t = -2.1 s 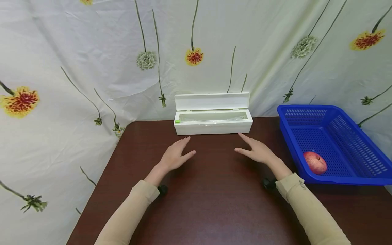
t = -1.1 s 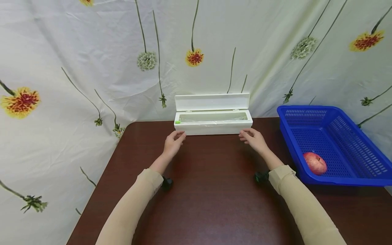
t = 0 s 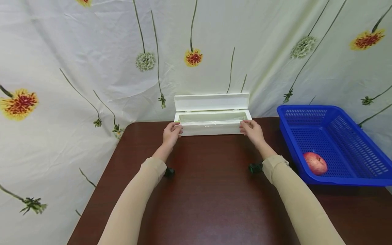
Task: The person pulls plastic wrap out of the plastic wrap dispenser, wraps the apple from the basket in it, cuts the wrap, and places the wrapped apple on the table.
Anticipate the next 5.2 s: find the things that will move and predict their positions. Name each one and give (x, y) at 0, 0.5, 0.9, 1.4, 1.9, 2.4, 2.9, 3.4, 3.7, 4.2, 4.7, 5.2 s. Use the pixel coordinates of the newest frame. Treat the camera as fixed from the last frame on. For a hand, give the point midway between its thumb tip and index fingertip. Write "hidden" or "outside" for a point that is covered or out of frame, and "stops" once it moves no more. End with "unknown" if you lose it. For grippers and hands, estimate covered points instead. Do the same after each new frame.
clear plastic wrap sheet: (212, 121) (212, 121) (212, 121) (212, 122) (212, 124) (213, 126) (213, 127) (213, 129) (213, 130) (213, 131) stops
left hand: (174, 124) (175, 122) (174, 122) (175, 125) (173, 125) (172, 130) (172, 132) (172, 135) (172, 137) (172, 139) (172, 142) (171, 144)
right hand: (234, 121) (234, 116) (233, 116) (235, 122) (236, 124) (237, 127) (238, 130) (238, 132) (239, 133) (239, 136) (240, 138) (240, 140)

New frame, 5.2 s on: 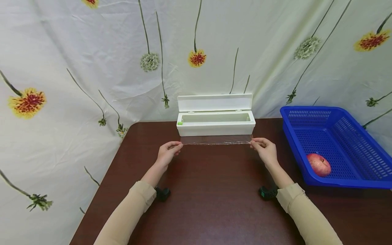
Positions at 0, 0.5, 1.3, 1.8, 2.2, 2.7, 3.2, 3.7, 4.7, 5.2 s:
left hand: (174, 144) (174, 145) (174, 147) (173, 149) (173, 150) (173, 152) (173, 154) (172, 156) (172, 158) (171, 160)
right hand: (243, 140) (244, 142) (245, 145) (246, 146) (245, 148) (248, 150) (247, 151) (249, 153) (250, 157) (249, 159)

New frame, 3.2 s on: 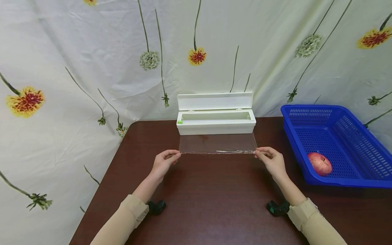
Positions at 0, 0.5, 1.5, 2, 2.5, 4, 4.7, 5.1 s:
clear plastic wrap sheet: (217, 138) (217, 139) (217, 140) (217, 141) (217, 142) (218, 145) stops
left hand: (173, 153) (172, 155) (172, 158) (171, 159) (170, 161) (170, 166) (169, 169) (169, 172)
right hand: (247, 151) (249, 152) (250, 156) (249, 158) (250, 160) (252, 164) (254, 168) (254, 170)

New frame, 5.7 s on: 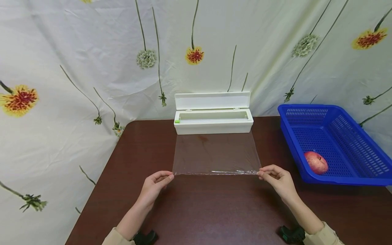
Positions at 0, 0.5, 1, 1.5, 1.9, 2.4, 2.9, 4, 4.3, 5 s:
clear plastic wrap sheet: (216, 148) (216, 150) (216, 151) (217, 152) stops
left hand: (166, 175) (165, 178) (165, 180) (165, 184) (165, 187) (165, 190) (166, 190) (170, 188) (170, 187) (172, 182)
right hand: (252, 172) (252, 175) (253, 178) (254, 181) (254, 183) (255, 187) (255, 186) (251, 185) (249, 184) (248, 179)

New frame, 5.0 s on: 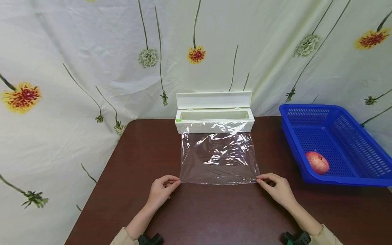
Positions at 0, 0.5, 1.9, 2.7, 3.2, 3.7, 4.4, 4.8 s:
right hand: (249, 179) (249, 179) (280, 143) (309, 137) (312, 140) (311, 145) (307, 152) (306, 156)

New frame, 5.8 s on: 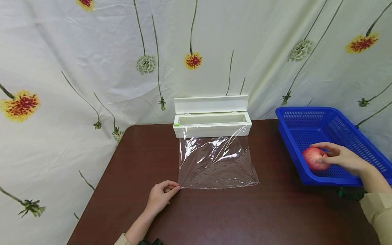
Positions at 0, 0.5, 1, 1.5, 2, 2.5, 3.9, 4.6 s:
clear plastic wrap sheet: (216, 159) (216, 159) (216, 159) (216, 159) (216, 159) (216, 159) (214, 161) (206, 162)
red apple: (316, 159) (319, 155) (313, 149) (301, 142) (279, 137) (259, 137) (225, 150) (218, 159)
right hand: (305, 152) (308, 148) (303, 142) (291, 135) (270, 131) (250, 132) (214, 145) (207, 154)

